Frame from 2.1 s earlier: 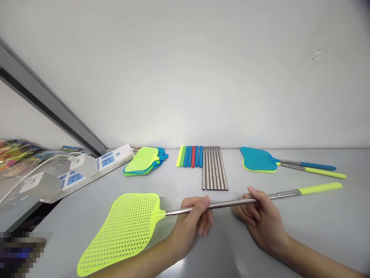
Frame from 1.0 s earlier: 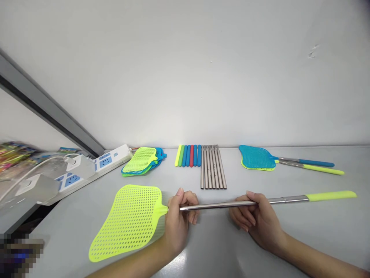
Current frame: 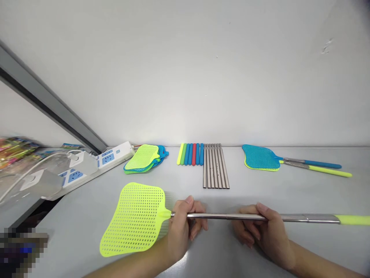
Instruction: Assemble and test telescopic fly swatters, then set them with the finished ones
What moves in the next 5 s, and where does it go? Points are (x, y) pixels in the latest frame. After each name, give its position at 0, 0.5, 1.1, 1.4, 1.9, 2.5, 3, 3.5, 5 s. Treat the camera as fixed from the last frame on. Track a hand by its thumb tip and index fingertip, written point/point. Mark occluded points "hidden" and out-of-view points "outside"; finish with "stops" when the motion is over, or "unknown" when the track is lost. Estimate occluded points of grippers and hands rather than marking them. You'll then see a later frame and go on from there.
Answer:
neon yellow telescopic fly swatter: (227, 216) (227, 219) (228, 218) (229, 219) (226, 208) (231, 213) (230, 217) (232, 209) (239, 244)
left hand: (192, 197)/(207, 230) (192, 199)/(206, 234) (196, 198)/(209, 234) (196, 200)/(209, 237) (199, 188)/(209, 220) (201, 188)/(210, 220) (205, 193)/(214, 223) (244, 263)/(241, 259) (219, 235)/(214, 245)
right hand: (253, 203)/(261, 238) (252, 205)/(257, 242) (248, 203)/(256, 243) (247, 205)/(253, 247) (231, 200)/(242, 245) (238, 198)/(228, 199) (237, 215)/(234, 228) (238, 211)/(238, 221) (240, 243)/(257, 254)

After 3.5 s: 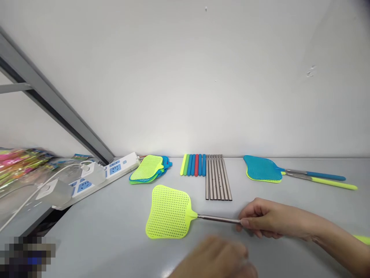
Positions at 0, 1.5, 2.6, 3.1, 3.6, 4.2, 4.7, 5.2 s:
neon yellow telescopic fly swatter: (236, 222) (244, 260) (231, 212) (234, 219) (237, 232) (241, 243) (242, 247) (235, 243)
left hand: outside/(246, 276) (223, 250)/(218, 260) (203, 214)/(193, 225) (204, 218)/(200, 229) (208, 227)/(207, 237) (221, 241)/(216, 249) (226, 248)/(218, 255) (226, 250)/(216, 252)
right hand: (242, 224)/(243, 236) (244, 258)/(262, 270) (246, 215)/(252, 228) (246, 217)/(258, 235) (250, 233)/(264, 243) (249, 242)/(263, 256) (244, 243)/(257, 261) (238, 240)/(252, 264)

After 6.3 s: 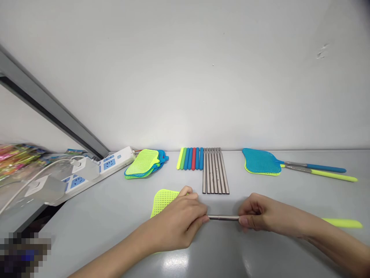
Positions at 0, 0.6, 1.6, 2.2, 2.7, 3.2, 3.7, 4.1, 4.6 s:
neon yellow telescopic fly swatter: (236, 218) (235, 224) (235, 225) (231, 210) (225, 205) (222, 205) (225, 215) (226, 220) (227, 213)
left hand: (206, 218)/(199, 230) (208, 225)/(200, 238) (211, 234)/(207, 238) (204, 215)/(196, 226) (203, 211)/(190, 221) (199, 210)/(188, 221) (197, 215)/(191, 229) (198, 220)/(195, 232) (204, 215)/(197, 224)
right hand: (240, 222)/(245, 233) (238, 230)/(246, 239) (242, 231)/(252, 243) (252, 211)/(261, 222) (263, 203)/(268, 212) (258, 205)/(265, 219) (251, 217)/(265, 233) (249, 219)/(264, 236) (250, 211)/(255, 230)

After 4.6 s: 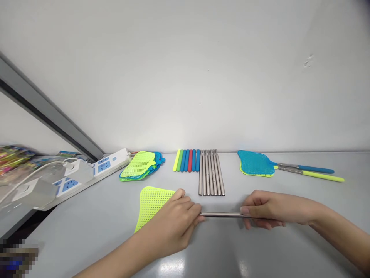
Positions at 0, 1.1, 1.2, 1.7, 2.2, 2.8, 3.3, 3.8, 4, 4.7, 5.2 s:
neon yellow telescopic fly swatter: (223, 215) (209, 206) (209, 206) (206, 206) (209, 214) (210, 213) (202, 210) (201, 210) (202, 209) (207, 217) (204, 214)
left hand: (200, 217)/(193, 227) (189, 210)/(178, 219) (189, 209)/(178, 218) (191, 207)/(183, 218) (196, 212)/(190, 227) (202, 216)/(195, 222) (184, 174)/(185, 161) (185, 173)/(186, 161) (184, 173)/(185, 160) (195, 221)/(198, 222) (194, 221)/(182, 229)
right hand: (244, 213)/(249, 232) (251, 209)/(258, 216) (251, 208)/(256, 216) (248, 208)/(255, 225) (247, 212)/(258, 233) (245, 211)/(251, 233) (242, 208)/(248, 231) (242, 208)/(247, 230) (241, 207)/(246, 230) (242, 213)/(248, 231) (249, 212)/(251, 210)

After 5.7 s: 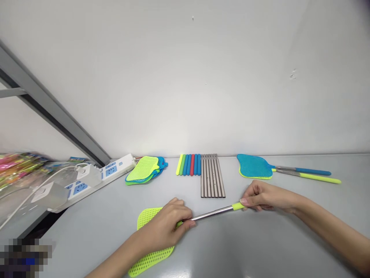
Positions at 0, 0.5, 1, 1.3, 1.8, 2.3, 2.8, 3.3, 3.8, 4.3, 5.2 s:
neon yellow telescopic fly swatter: (203, 216) (203, 224) (205, 228) (206, 228) (205, 226) (203, 221) (203, 222) (204, 224) (204, 227) stops
left hand: (195, 222)/(184, 232) (195, 229)/(187, 239) (199, 233)/(192, 244) (201, 234)/(194, 243) (201, 232)/(192, 241) (198, 227)/(187, 238) (198, 227)/(187, 240) (198, 229)/(187, 242) (200, 231)/(190, 245) (201, 231)/(190, 244) (204, 230)/(192, 243)
right hand: (243, 201)/(249, 213) (238, 208)/(255, 222) (233, 211)/(248, 233) (234, 214)/(245, 233) (245, 215)/(244, 217) (247, 196)/(248, 204) (244, 198)/(253, 208) (241, 201)/(248, 216) (237, 204)/(246, 225) (235, 204)/(246, 224) (236, 203)/(241, 219)

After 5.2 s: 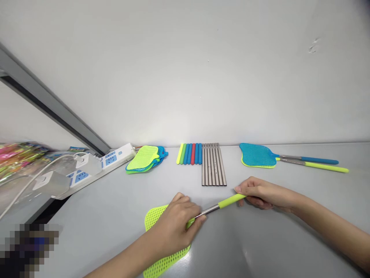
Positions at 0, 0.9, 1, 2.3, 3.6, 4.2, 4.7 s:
neon yellow telescopic fly swatter: (202, 213) (202, 212) (202, 212) (208, 213) (315, 153) hidden hidden
left hand: (205, 217)/(193, 229) (206, 217)/(193, 228) (206, 217)/(193, 227) (201, 214)/(200, 212) (192, 201)/(193, 190) (148, 172)/(149, 161) (146, 173)/(152, 170)
right hand: (237, 191)/(242, 207) (236, 188)/(239, 204) (236, 188)/(239, 204) (248, 191)/(263, 208) (369, 163)/(355, 157) unknown

